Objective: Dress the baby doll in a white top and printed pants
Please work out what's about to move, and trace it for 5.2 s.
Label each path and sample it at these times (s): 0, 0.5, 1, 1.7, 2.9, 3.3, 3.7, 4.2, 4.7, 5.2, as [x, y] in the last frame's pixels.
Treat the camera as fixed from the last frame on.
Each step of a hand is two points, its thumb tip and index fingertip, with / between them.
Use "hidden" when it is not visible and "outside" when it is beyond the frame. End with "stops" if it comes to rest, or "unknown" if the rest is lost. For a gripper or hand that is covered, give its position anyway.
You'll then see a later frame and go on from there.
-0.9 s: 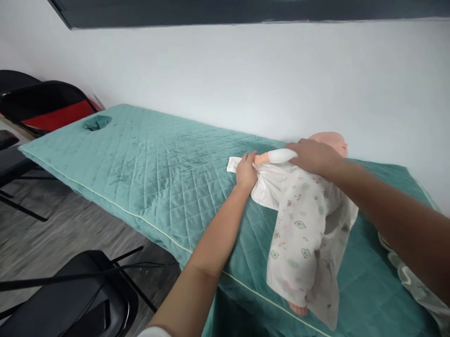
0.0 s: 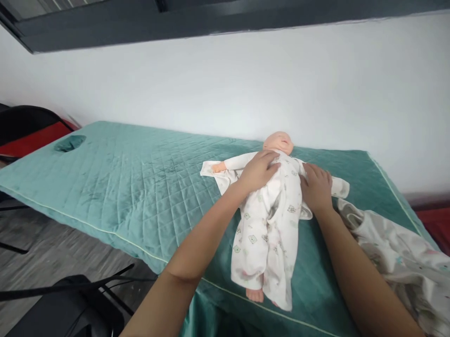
baby doll: [273, 178] [277, 181] [268, 171] [265, 170] [272, 180] [263, 177] stops
printed baby pants: [267, 229] [267, 229] [267, 229] [267, 229] [267, 229] [267, 229] [258, 229] [258, 239] [258, 246] [258, 246]
left hand: [278, 164]/[282, 160] [287, 169]/[279, 163] [306, 175]/[304, 174] [302, 176]/[304, 173] [284, 165]/[280, 152] [263, 173]/[255, 161] [264, 175]/[255, 164] [255, 180]/[254, 184] [243, 196]/[241, 200] [243, 200]/[243, 195]
right hand: [303, 178]/[301, 167] [308, 177]/[309, 168] [313, 175]/[311, 170] [318, 175]/[314, 173] [315, 170]/[312, 162] [270, 186]/[276, 166] [257, 185]/[266, 160] [269, 190]/[272, 196] [265, 192]/[273, 196] [267, 208]/[275, 216]

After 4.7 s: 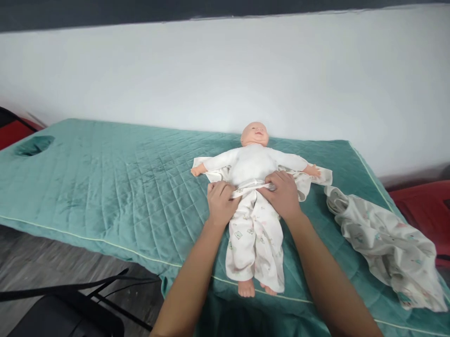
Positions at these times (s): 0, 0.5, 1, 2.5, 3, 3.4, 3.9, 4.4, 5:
baby doll: [253, 170] [253, 170] [255, 170] [257, 165] [256, 166] [255, 161] [254, 161] [256, 166] [256, 166]
printed baby pants: [255, 236] [255, 236] [254, 227] [254, 227] [254, 227] [254, 227] [254, 227] [253, 224] [252, 228]
left hand: [237, 190]/[236, 194] [237, 193]/[237, 188] [238, 172]/[236, 161] [239, 163]/[238, 161] [240, 157]/[244, 161] [242, 151]/[247, 154] [239, 155]/[245, 156] [242, 184]/[240, 174] [244, 188]/[240, 186]
right hand: [259, 184]/[266, 187] [261, 200]/[269, 206] [272, 173]/[276, 161] [274, 163]/[274, 161] [275, 158]/[270, 160] [270, 149]/[264, 151] [276, 155]/[269, 157] [259, 188]/[269, 176] [267, 203]/[271, 205]

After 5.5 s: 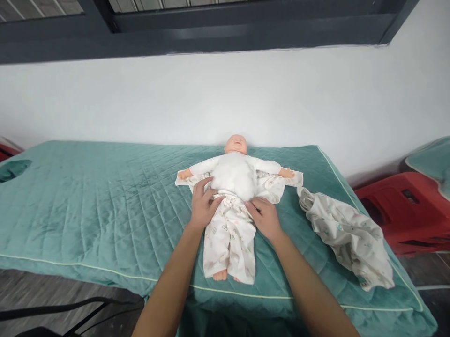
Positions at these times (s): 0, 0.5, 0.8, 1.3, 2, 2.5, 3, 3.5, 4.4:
left hand: [222, 195]/[218, 195] [222, 195]/[217, 193] [221, 194]/[216, 192] [221, 194]/[216, 192] [221, 195]/[218, 191] [230, 206]/[222, 191] [228, 203]/[222, 191] [227, 201]/[222, 192] [222, 179]/[220, 172]
right hand: [246, 201]/[255, 215] [254, 194]/[254, 191] [252, 183]/[251, 185] [255, 183]/[257, 183] [252, 188]/[252, 182] [243, 182]/[249, 166] [242, 180]/[246, 165] [242, 181]/[244, 168] [241, 179]/[245, 169]

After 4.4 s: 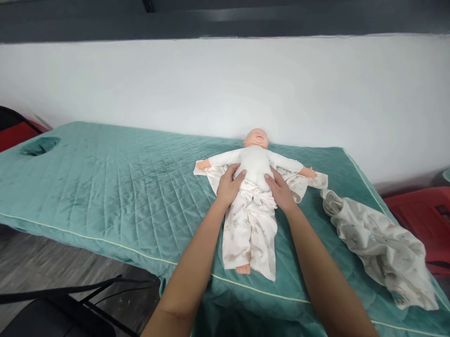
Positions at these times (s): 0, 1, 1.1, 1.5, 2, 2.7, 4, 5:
printed baby pants: [250, 228] [249, 227] [249, 227] [249, 230] [250, 233] [250, 235] [252, 208] [250, 215]
left hand: [244, 172]/[242, 166] [245, 189]/[241, 179] [247, 191]/[242, 181] [247, 193]/[240, 193] [240, 189]/[235, 203] [239, 187]/[233, 202] [228, 193]/[236, 180] [228, 213]/[231, 212]
right hand: [265, 175]/[266, 166] [261, 199]/[266, 184] [259, 200]/[265, 188] [257, 201]/[263, 196] [256, 202]/[267, 200] [268, 200]/[270, 205] [267, 186]/[274, 179] [262, 197]/[269, 196]

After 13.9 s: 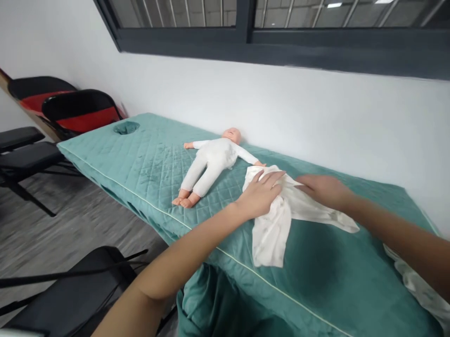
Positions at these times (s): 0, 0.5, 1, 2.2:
white baby top: [309, 207] [312, 232] [241, 256] outside
printed baby pants: [271, 223] [302, 215] [232, 246] outside
left hand: [268, 196]/[278, 194] [305, 216]/[297, 202] [231, 280]/[216, 251] outside/[79, 316]
right hand: [297, 186]/[295, 188] [301, 252]/[295, 240] [227, 295]/[221, 273] [283, 271]/[275, 264]

